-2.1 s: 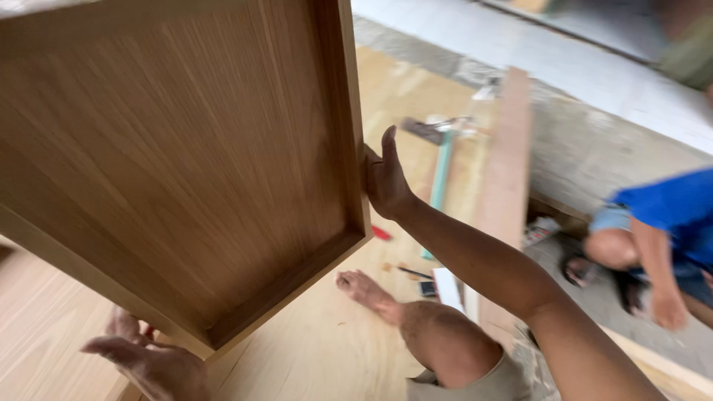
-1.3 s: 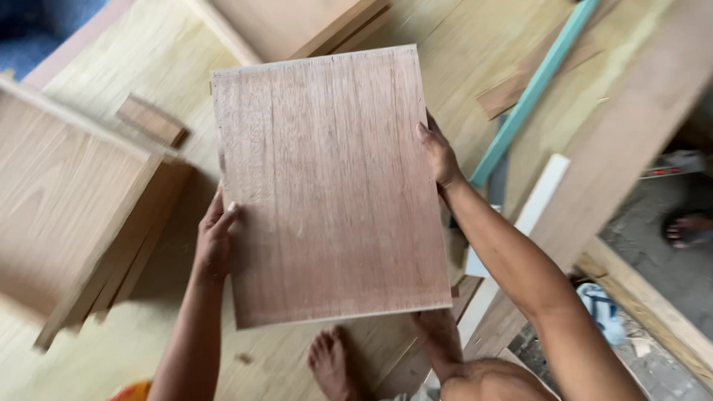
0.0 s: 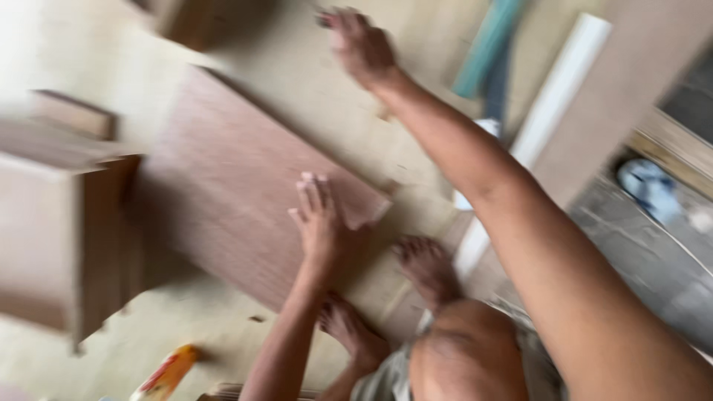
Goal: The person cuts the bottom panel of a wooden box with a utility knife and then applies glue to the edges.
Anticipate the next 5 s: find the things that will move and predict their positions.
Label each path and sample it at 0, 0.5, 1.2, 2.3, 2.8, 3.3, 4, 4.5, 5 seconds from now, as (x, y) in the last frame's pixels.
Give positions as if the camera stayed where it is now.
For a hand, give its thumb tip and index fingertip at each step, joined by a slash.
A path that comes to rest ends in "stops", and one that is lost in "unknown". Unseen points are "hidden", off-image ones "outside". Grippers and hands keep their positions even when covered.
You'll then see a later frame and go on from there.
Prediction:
shallow wooden drawer box: (254, 189) (244, 195) (255, 199) (248, 208) (239, 210) (247, 202) (232, 179) (227, 181) (226, 184)
red utility knife: (328, 18) (414, 205) (401, 202) (406, 208) (401, 208) (265, 133) (200, 43) (190, 50) (193, 59)
left hand: (374, 234)/(322, 185) (378, 231)/(336, 184) (381, 223)/(334, 180) (380, 227)/(334, 182) (377, 227)/(329, 182) (283, 125)/(228, 100) (281, 164)/(228, 103) stops
right hand: (337, 41)/(333, 19) (430, 230)/(426, 213) (415, 218)/(421, 218) (423, 227)/(429, 223) (428, 226)/(426, 219) (352, 139)/(340, 107) (268, 94)/(244, 70) (266, 100)/(238, 74) (270, 107)/(243, 82)

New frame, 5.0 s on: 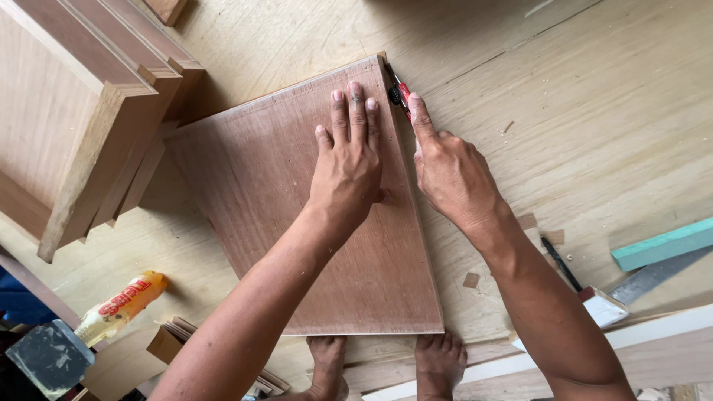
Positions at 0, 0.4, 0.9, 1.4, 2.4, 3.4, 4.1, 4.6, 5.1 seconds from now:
shallow wooden drawer box: (312, 203) (314, 205) (312, 208) (308, 211) (307, 211) (308, 249) (331, 266) (438, 338) (355, 243)
red utility knife: (405, 98) (415, 86) (401, 82) (405, 104) (404, 90) (588, 139) stops
left hand: (383, 209)/(373, 111) (384, 206)/(373, 109) (385, 208)/(372, 109) (386, 210)/(373, 108) (391, 201)/(374, 104) (263, 281)/(236, 297) (285, 346)/(306, 318) (294, 228)/(200, 145) (321, 139)/(262, 64)
right hand: (425, 156)/(413, 102) (427, 141)/(423, 90) (424, 136)/(407, 83) (427, 157)/(413, 109) (422, 138)/(413, 87) (277, 155)/(291, 95) (238, 190)/(294, 143) outside (423, 370)/(420, 350)

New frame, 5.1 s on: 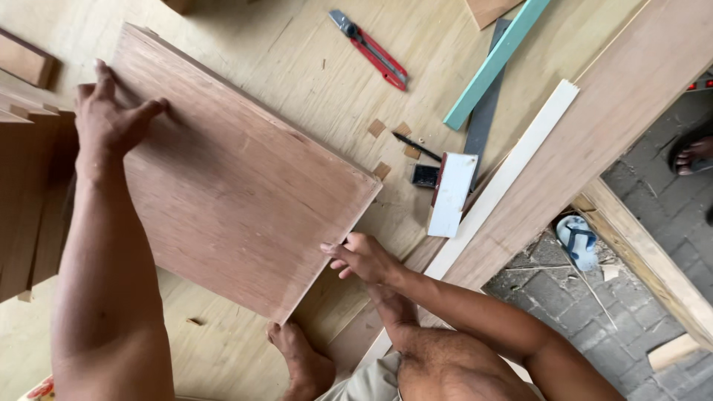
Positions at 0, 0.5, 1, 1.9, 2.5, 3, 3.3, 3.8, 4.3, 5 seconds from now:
shallow wooden drawer box: (228, 173) (191, 172) (244, 168) (220, 154) (220, 160) (213, 166) (215, 168) (205, 164) (216, 186) (196, 165)
red utility knife: (370, 50) (370, 50) (376, 112) (384, 203) (374, 191) (374, 190) (388, 203) (392, 207) (362, 140) (225, 65)
left hand: (169, 103)/(101, 63) (331, 185)/(304, 124) (364, 230)/(353, 194) (344, 229)/(354, 195) (344, 225)/(353, 194) (342, 226)/(352, 194) (343, 228)/(352, 194) (341, 213)/(348, 191) (293, 146)/(269, 127) (265, 159)/(207, 86)
right hand: (325, 250)/(338, 259) (359, 162)/(354, 181) unknown

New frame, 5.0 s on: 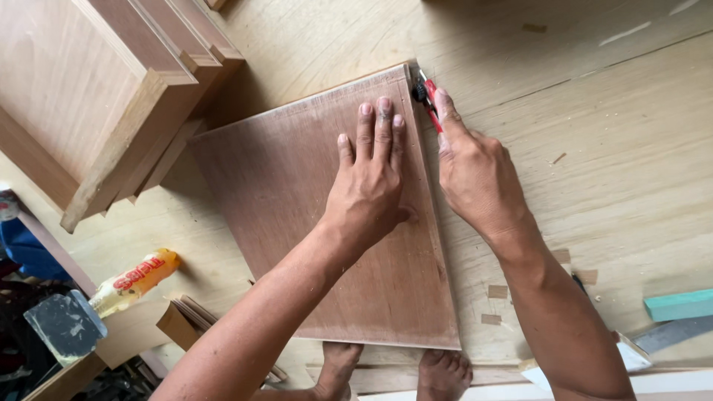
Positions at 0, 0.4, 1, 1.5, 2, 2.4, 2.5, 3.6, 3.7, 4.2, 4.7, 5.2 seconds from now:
shallow wooden drawer box: (336, 212) (332, 210) (332, 214) (333, 217) (328, 211) (325, 219) (331, 220) outside outside outside outside outside
red utility knife: (430, 105) (420, 91) (425, 113) (425, 93) (420, 90) (424, 114) (432, 124) (591, 225) stops
left hand: (409, 234)/(397, 129) (408, 228)/(397, 129) (408, 231)/(398, 131) (412, 226)/(400, 129) (412, 228)/(400, 127) (411, 229)/(397, 128) (412, 229)/(399, 127) (209, 310)/(264, 269) outside/(222, 372) outside unknown
right hand: (446, 152)/(439, 100) (441, 154)/(430, 92) (447, 177)/(435, 124) (443, 152)/(433, 92) (445, 153)/(432, 89) (444, 181)/(430, 130) (452, 196)/(439, 142) outside/(379, 384) outside outside outside outside

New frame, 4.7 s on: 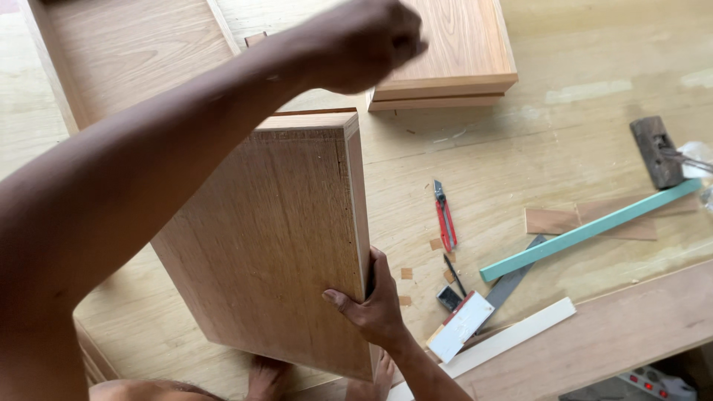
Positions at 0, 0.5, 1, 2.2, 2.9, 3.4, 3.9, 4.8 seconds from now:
shallow wooden drawer box: (273, 245) (281, 237) (329, 237) (319, 245) (312, 234) (313, 235) (314, 237) (359, 231)
left hand: (399, 51)/(395, 63) (169, 136)/(184, 131) (226, 265)/(220, 253) (230, 253)/(226, 245) (212, 190)/(210, 197) (224, 185)/(216, 188) (230, 222)/(210, 212) (258, 252)/(249, 244)
right hand: (333, 300)/(361, 261) (412, 321)/(411, 291) (341, 318)/(334, 319) (428, 254)/(431, 248) (410, 234)/(416, 242) (423, 240)/(428, 251) (423, 239)/(429, 252) (474, 264)/(489, 262)

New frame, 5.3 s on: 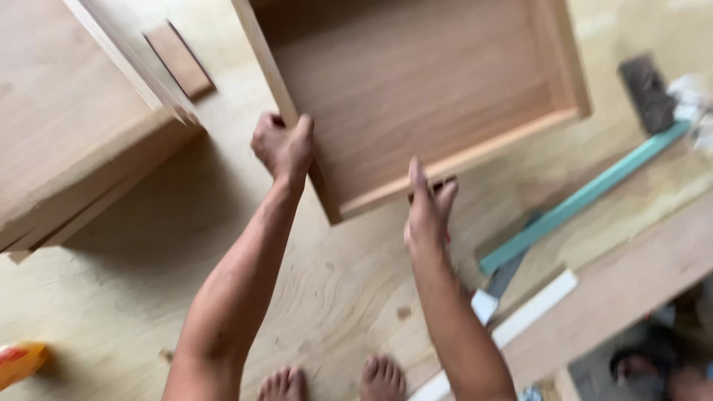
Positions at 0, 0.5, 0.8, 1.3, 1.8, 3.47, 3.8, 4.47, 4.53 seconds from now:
shallow wooden drawer box: (412, 78) (440, 22) outside outside outside (434, 93) stops
shallow wooden drawer box: (56, 111) (56, 111) (56, 111) (56, 111) (56, 111) (58, 129) (240, 101) (363, 261) (348, 277)
left hand: (305, 127)/(292, 129) (349, 174)/(326, 161) (338, 167)/(300, 144) (342, 166)/(305, 140) (343, 170)/(306, 144) outside (37, 193)/(44, 177) (121, 199)/(158, 223) (131, 201)/(154, 211)
right hand: (418, 168)/(459, 180) (541, 121)/(560, 113) (555, 21)/(566, 8) outside outside (387, 276)/(383, 262) (464, 165)/(414, 137) (533, 212)/(506, 187) (519, 206)/(474, 182)

